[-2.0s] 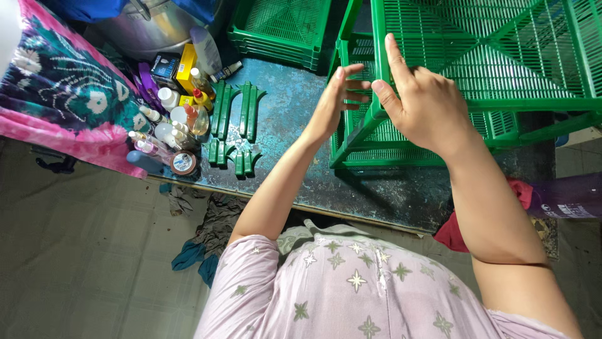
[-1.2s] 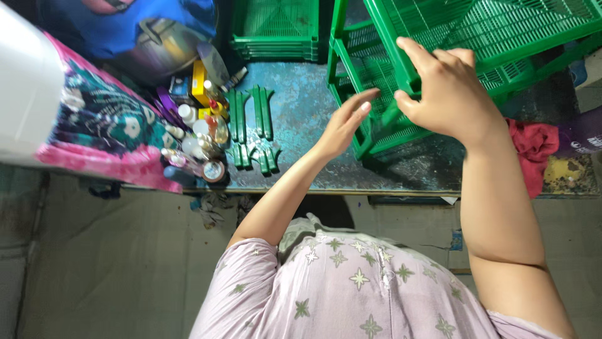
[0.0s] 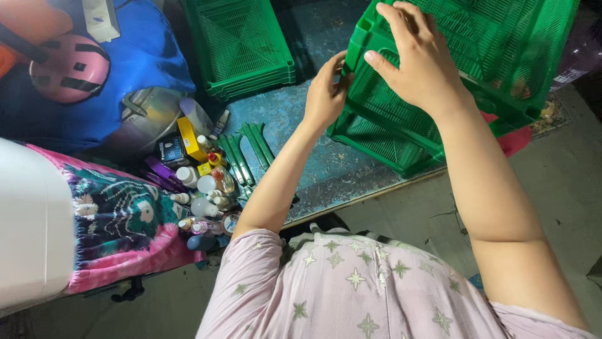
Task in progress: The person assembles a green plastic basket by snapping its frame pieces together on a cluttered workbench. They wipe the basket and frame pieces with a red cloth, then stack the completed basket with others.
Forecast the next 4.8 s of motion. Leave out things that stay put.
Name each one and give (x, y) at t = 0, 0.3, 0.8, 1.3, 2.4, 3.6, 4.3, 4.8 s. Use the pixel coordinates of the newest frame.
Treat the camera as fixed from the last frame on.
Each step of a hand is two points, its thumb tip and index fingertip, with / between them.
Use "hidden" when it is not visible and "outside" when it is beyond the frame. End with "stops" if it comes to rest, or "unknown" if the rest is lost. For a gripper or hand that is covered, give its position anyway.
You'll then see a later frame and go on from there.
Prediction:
green three-tier plastic basket rack: (451, 75) (450, 71) (446, 73) (444, 79) (419, 95) (455, 100) (481, 102) (476, 96)
left hand: (352, 75)/(347, 51) (361, 94)/(358, 72) (360, 99)/(360, 76) (358, 102)/(357, 79) (335, 82)/(321, 63) (406, 188)/(414, 169) (398, 192)/(374, 174) (382, 129)/(346, 100)
right hand: (369, 57)/(383, 10) (353, 50)/(367, 5) (344, 40)/(349, 16) (336, 51)/(344, 26) (501, 118)/(538, 88) (567, 108)/(593, 87) (556, 139)/(569, 121) (541, 178)/(544, 165)

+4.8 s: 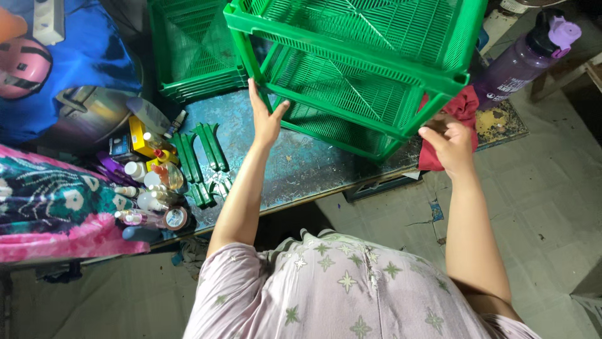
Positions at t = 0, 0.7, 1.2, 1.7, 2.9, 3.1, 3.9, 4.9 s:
green three-tier plastic basket rack: (353, 61) (354, 64) (332, 65) (334, 60) (328, 59) (320, 69) (309, 72) (298, 61)
left hand: (288, 103)/(250, 79) (329, 155)/(307, 111) (314, 156)/(297, 126) (309, 140)/(298, 117) (300, 134)/(293, 112) (277, 131)/(267, 104) (375, 59)/(362, 25) (401, 10)/outside
right hand: (423, 131)/(425, 119) (352, 150)/(354, 145) (311, 155)/(311, 139) (254, 44)/(257, 11) (282, 33)/(282, 13) (410, 45)/(439, 18) (385, 85)/(392, 69) (361, 91)/(372, 75)

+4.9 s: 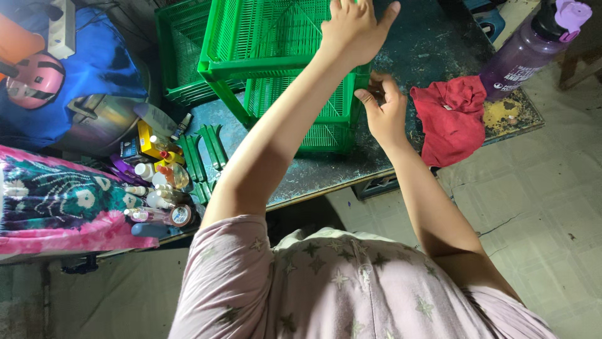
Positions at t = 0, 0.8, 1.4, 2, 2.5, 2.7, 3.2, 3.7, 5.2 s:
green three-tier plastic basket rack: (293, 61) (303, 76) (302, 87) (332, 76) (366, 43) (385, 34) (425, 14) (432, 8) (351, 12)
left hand: (394, 9)/outside (370, 47)/(354, 21) (262, 133)/(238, 122) (289, 111)/(270, 98) (328, 69)/(308, 60) (348, 60)/(329, 51) (391, 52)/(373, 37) (414, 61)/(396, 36) (224, 92)/(221, 99)
right hand: (356, 90)/(367, 74) (366, 89)/(377, 76) (364, 154)/(373, 129) (376, 150)/(388, 118) (404, 134)/(416, 108) (406, 130)/(416, 105) (413, 126)/(423, 105) (419, 124)/(430, 102) (284, 135)/(281, 114)

